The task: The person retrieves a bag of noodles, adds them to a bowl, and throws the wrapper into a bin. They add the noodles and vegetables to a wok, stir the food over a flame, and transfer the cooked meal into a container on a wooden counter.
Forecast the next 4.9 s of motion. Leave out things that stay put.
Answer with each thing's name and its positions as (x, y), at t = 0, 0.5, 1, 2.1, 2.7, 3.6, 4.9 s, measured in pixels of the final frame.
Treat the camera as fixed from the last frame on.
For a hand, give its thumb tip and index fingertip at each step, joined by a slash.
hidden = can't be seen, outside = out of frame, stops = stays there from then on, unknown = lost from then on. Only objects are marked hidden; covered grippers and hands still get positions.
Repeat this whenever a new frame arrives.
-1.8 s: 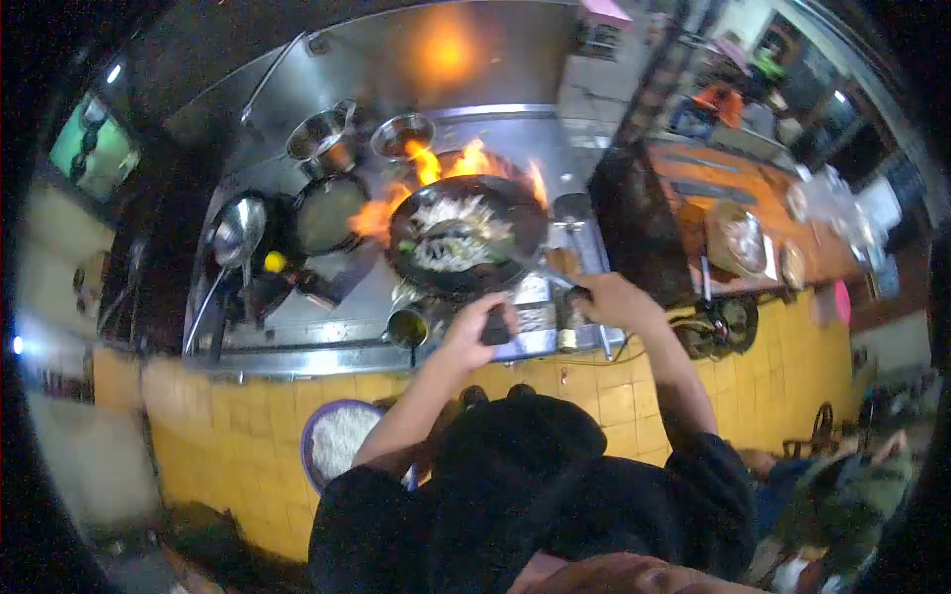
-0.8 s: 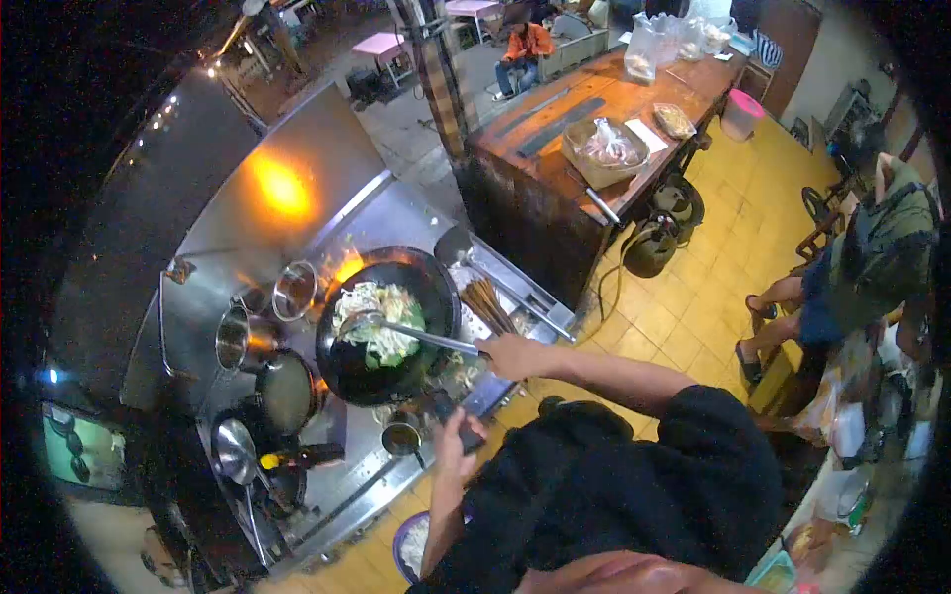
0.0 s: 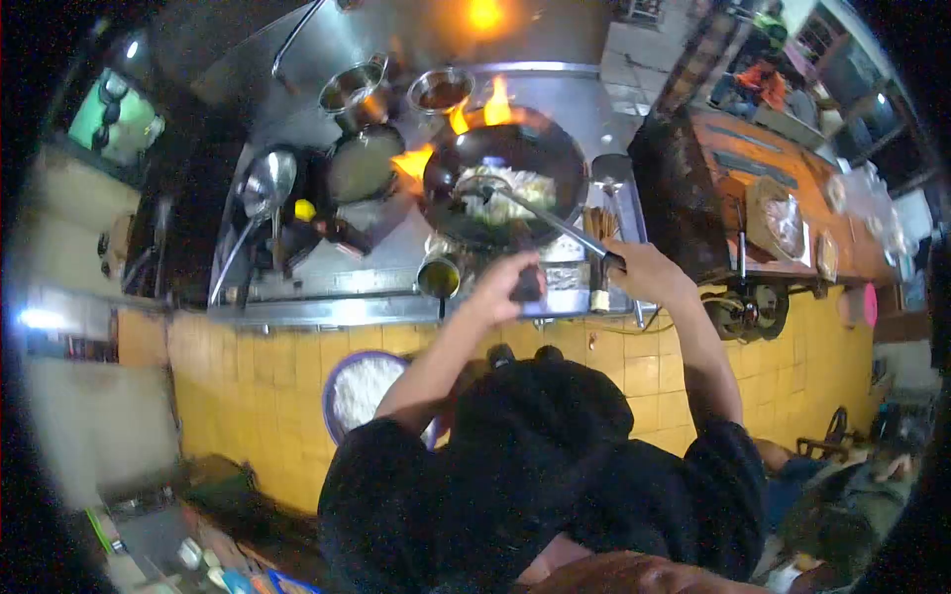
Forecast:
black wok: (502, 186) (496, 182) (495, 164) (505, 183) (508, 178) (509, 178) (518, 154)
long-handled steel ladle: (542, 215) (552, 222) (541, 207) (547, 229) (552, 223) (548, 226) (566, 214)
left hand: (528, 245)/(528, 257) (521, 264)/(523, 274) (521, 250)/(518, 249) (539, 278)/(539, 286) (537, 282)/(534, 279) (536, 273)/(536, 277) (522, 256)/(516, 254)
right hand: (618, 266)/(609, 247) (623, 287)/(617, 262) (580, 261)/(578, 245) (618, 289)/(609, 269) (615, 288)/(612, 271) (618, 282)/(613, 271) (711, 272)/(703, 260)

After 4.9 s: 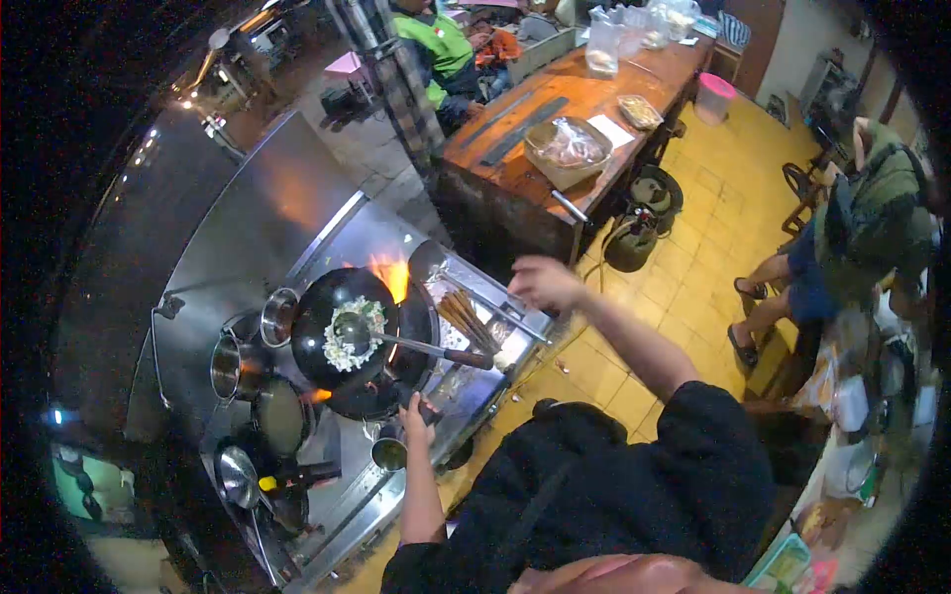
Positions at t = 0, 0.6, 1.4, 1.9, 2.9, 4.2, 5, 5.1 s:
black wok: (348, 330) (345, 333) (357, 360) (355, 367) (356, 358) (376, 337) stops
long-handled steel ladle: (412, 345) (412, 345) (389, 354) (399, 376) (394, 375) (401, 363) (723, 430) (732, 472)
left hand: (418, 391)/(415, 392) (415, 390)/(414, 394) (399, 379)/(402, 386) (409, 398)/(415, 401) (433, 412)/(438, 416) (438, 401)/(435, 396) (656, 491)/(653, 485) (663, 517)/(661, 511)
right hand: (528, 270)/(517, 268) (457, 307)/(463, 305) (450, 345)/(436, 340) (469, 367)/(453, 356) (460, 385)/(455, 374) (454, 404)/(451, 375) outside outside

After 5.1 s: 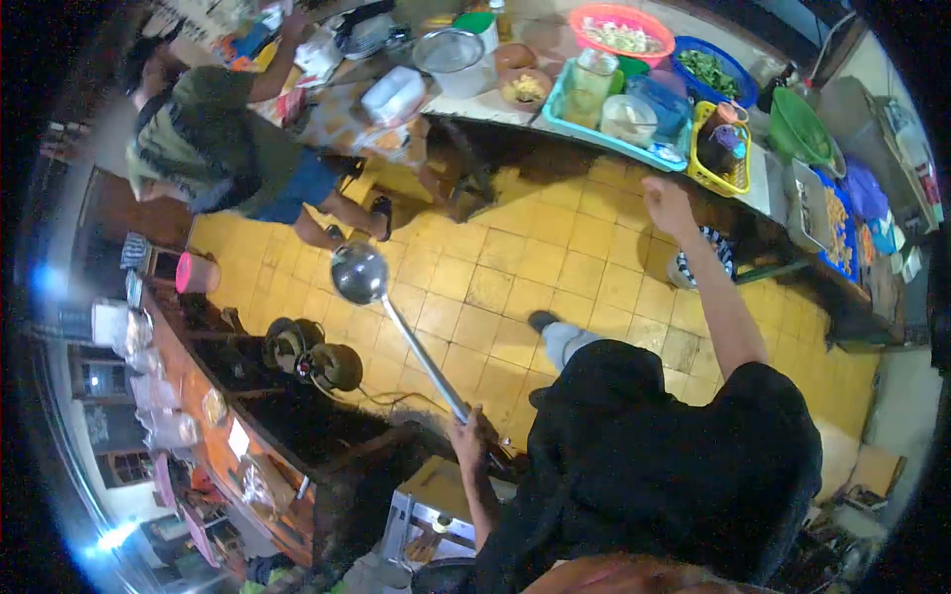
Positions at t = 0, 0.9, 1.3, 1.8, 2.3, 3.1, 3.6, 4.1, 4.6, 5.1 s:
long-handled steel ladle: (410, 339) (551, 156) (568, 150) (582, 148) (573, 142) (574, 139) (576, 139) (589, 141) (603, 143) (614, 134)
small seasoning spoon: hidden (627, 123) (642, 127) (632, 97) (631, 121) (635, 116) (635, 115) (653, 88) stops
left hand: (475, 404)/(470, 410) (561, 221)/(552, 232) (575, 217)/(561, 223) (586, 210)/(568, 216) (585, 207)/(568, 214) (585, 202)/(567, 212) (588, 202)/(568, 212) (595, 202)/(575, 212) (605, 199)/(586, 210) (616, 185)/(597, 196)
right hand: (642, 192)/(640, 181) (640, 124)/(638, 125) (655, 121)/(648, 122) (654, 94)/(648, 93) (644, 120)/(638, 118) (648, 111)/(641, 112) (652, 105)/(648, 108) (675, 84)/(677, 86) (658, 97)/(657, 100) (676, 89)/(672, 92)

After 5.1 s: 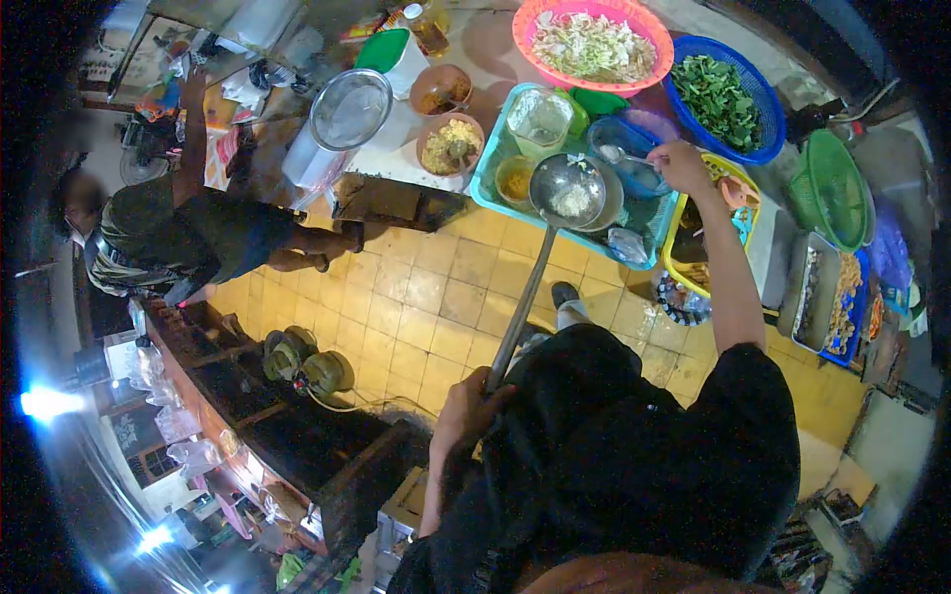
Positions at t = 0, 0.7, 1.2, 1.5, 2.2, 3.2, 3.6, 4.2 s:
long-handled steel ladle: (535, 278) (459, 296) (464, 295) (470, 293) (490, 289) (560, 269) (570, 275) (575, 269)
small seasoning spoon: (627, 157) (576, 196) (593, 213) (593, 214) hidden hidden hidden hidden
dark sauce bottle with orange cap: (733, 195) (733, 195) (733, 195) (733, 195) (733, 195) (718, 171) (722, 161) (710, 164)
left hand: (510, 383)/(492, 384) (455, 418)/(447, 417) (460, 412)/(451, 414) (462, 407)/(451, 411) (471, 404)/(461, 402) (506, 381)/(500, 366) (523, 377)/(516, 360) (527, 370)/(519, 355)
right hand: (658, 158)/(653, 159) (591, 202)/(587, 201) (610, 206)/(604, 205) (614, 207)/(609, 207) (623, 211)/(613, 192) (704, 179)/(726, 143) (690, 180)/(665, 152) (710, 186)/(689, 147)

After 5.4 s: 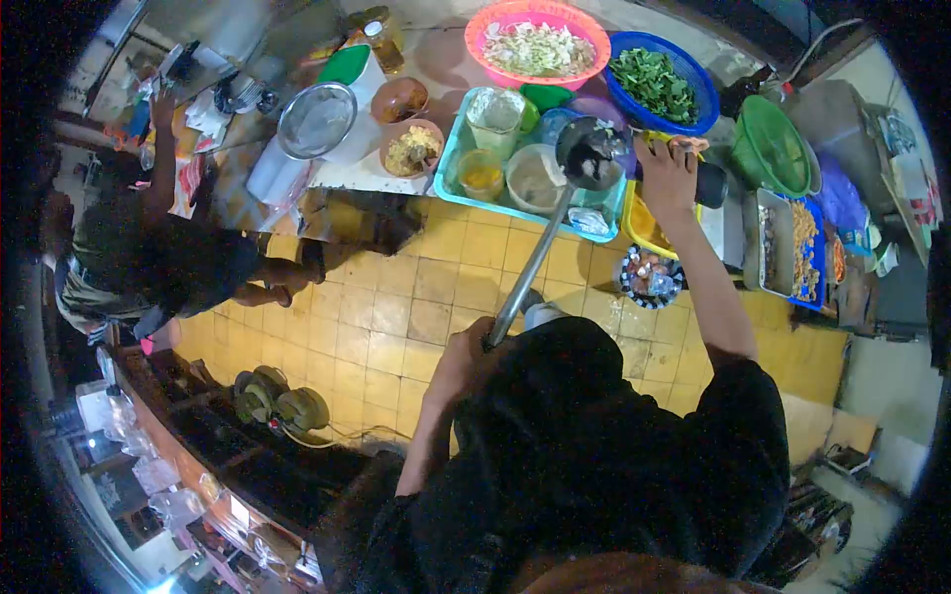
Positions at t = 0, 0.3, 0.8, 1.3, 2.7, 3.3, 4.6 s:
long-handled steel ladle: (547, 238) (538, 253) (389, 281) (365, 256) (391, 248) (589, 229) (473, 339)
dark sauce bottle with purple cap: (679, 177) (644, 180) (599, 206) stops
left hand: (509, 341)/(498, 331) (503, 351)/(494, 337) (412, 390)/(410, 383) (399, 345)/(395, 349) (394, 368)/(387, 366) (568, 372)/(552, 354) (545, 421)/(534, 409)
right hand: (650, 163)/(642, 136) (638, 190)/(652, 158) (522, 154)/(524, 133) (414, 101)/(419, 81) (748, 222)/(763, 225) (721, 207)/(729, 182) unknown

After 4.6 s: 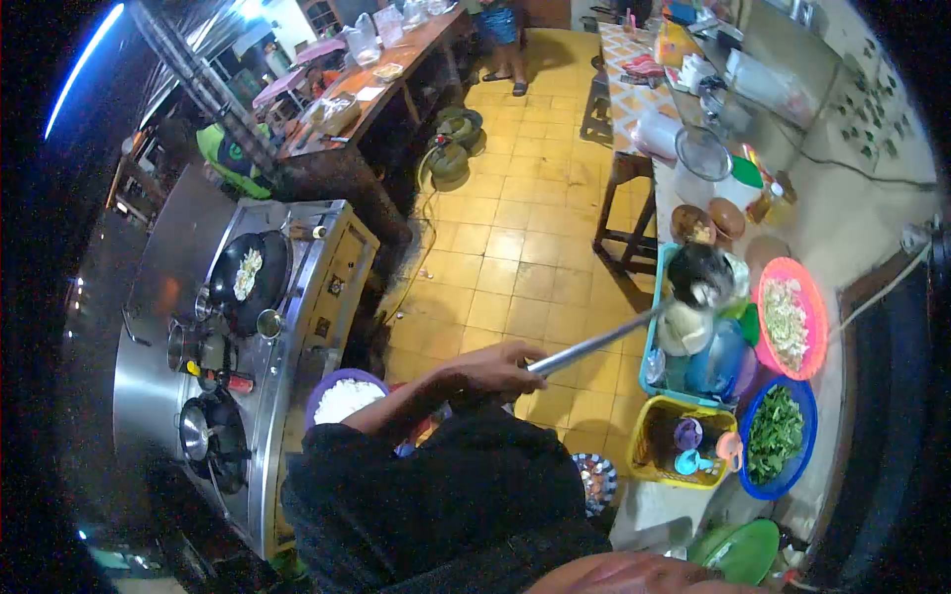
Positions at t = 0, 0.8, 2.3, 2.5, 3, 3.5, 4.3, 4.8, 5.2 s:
long-handled steel ladle: (617, 330) (377, 108) (221, 311) (217, 309) (223, 276) (201, 276) (166, 329) stops
left hand: (544, 384)/(545, 378) (387, 114)/(386, 117) (240, 321)/(241, 326) (233, 320)/(234, 325) (234, 283)/(238, 282) (218, 279)/(228, 280) (363, 364)/(371, 360) (370, 364)/(375, 358) (371, 372)/(376, 366)

